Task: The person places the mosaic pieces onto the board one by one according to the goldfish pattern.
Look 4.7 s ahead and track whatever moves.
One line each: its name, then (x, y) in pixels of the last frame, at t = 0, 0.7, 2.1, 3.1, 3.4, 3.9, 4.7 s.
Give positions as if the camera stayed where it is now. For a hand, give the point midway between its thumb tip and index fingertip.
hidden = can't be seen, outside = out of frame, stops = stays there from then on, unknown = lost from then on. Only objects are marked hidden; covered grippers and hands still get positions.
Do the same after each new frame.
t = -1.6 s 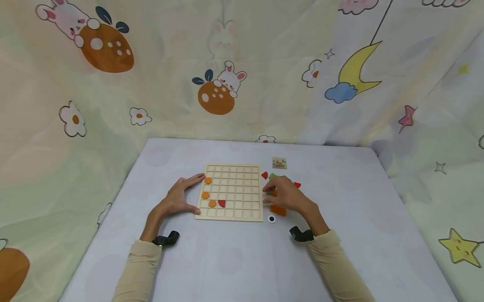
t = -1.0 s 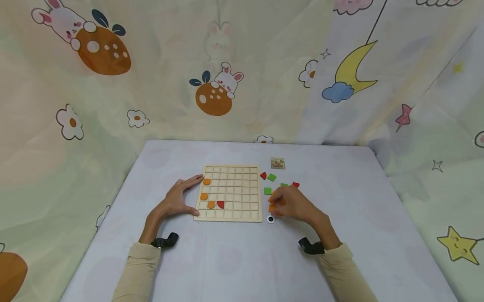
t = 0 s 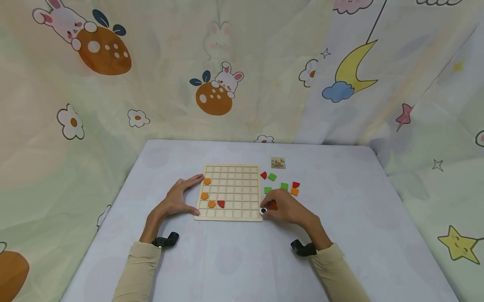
round black and white eye piece: (263, 211) (236, 196) (221, 196) stops
right hand: (262, 214) (235, 198) (221, 197) (267, 184) (273, 190) (278, 193) (276, 189)

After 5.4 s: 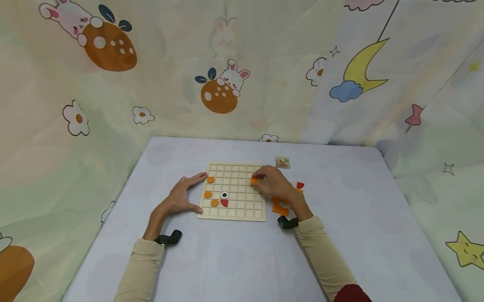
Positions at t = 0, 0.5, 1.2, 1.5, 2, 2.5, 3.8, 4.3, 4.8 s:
orange square tile: (255, 181) (236, 184) (228, 188) stops
red quarter-circle tile: (268, 175) (268, 175) (268, 175) (268, 175) (268, 175) hidden (269, 172) (260, 172) (244, 176)
right hand: (255, 183) (235, 186) (228, 188) (228, 188) (226, 188) (258, 174) (269, 173) (261, 173) (244, 176)

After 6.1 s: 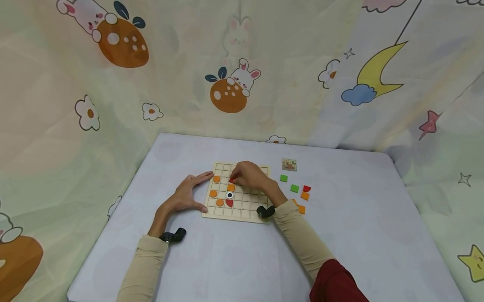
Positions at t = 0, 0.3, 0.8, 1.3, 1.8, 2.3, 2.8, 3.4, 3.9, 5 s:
orange square tile: (305, 195) (305, 195) (305, 195) (305, 195) (305, 195) (305, 195) (305, 195) (299, 192) (269, 195) (240, 204)
right hand: (232, 181) (232, 181) (232, 181) (233, 181) (250, 174) (290, 183) (307, 198) (300, 195) (269, 197) (239, 207)

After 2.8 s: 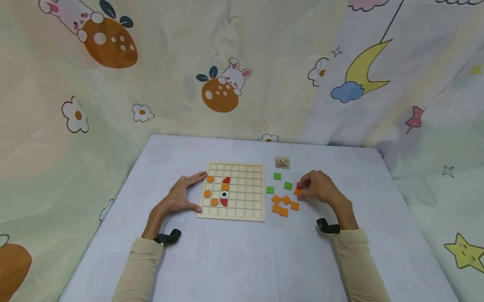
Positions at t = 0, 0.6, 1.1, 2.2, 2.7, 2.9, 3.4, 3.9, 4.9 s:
orange square tile: (298, 192) (293, 189) (262, 193) (234, 203) stops
right hand: (300, 195) (293, 192) (263, 195) (233, 206) (235, 205) (234, 205) (242, 201) (280, 198) (286, 197)

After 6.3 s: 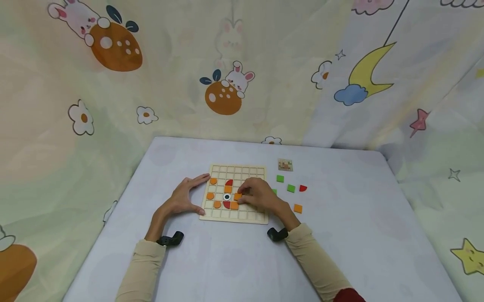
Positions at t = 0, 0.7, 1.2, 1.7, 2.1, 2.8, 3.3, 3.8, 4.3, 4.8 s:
orange square tile: (287, 215) (287, 215) (287, 215) (287, 215) (287, 215) (287, 214) (285, 202) (266, 196) (248, 191) (241, 190)
right hand: (239, 199) (238, 198) (237, 196) (261, 193) (279, 204) (289, 217) (286, 205) (268, 199) (249, 193) (241, 191)

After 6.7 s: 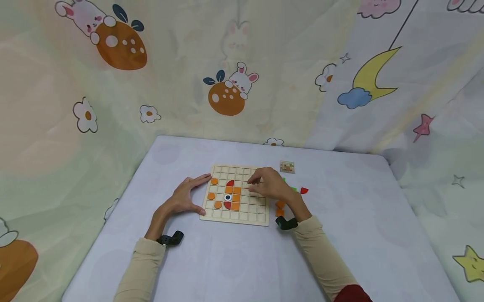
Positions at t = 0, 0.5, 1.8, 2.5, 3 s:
orange square tile: (281, 204) (281, 204) (281, 199) (251, 205) (246, 207)
right hand: (250, 188) (277, 198) (284, 202) (254, 208) (248, 209)

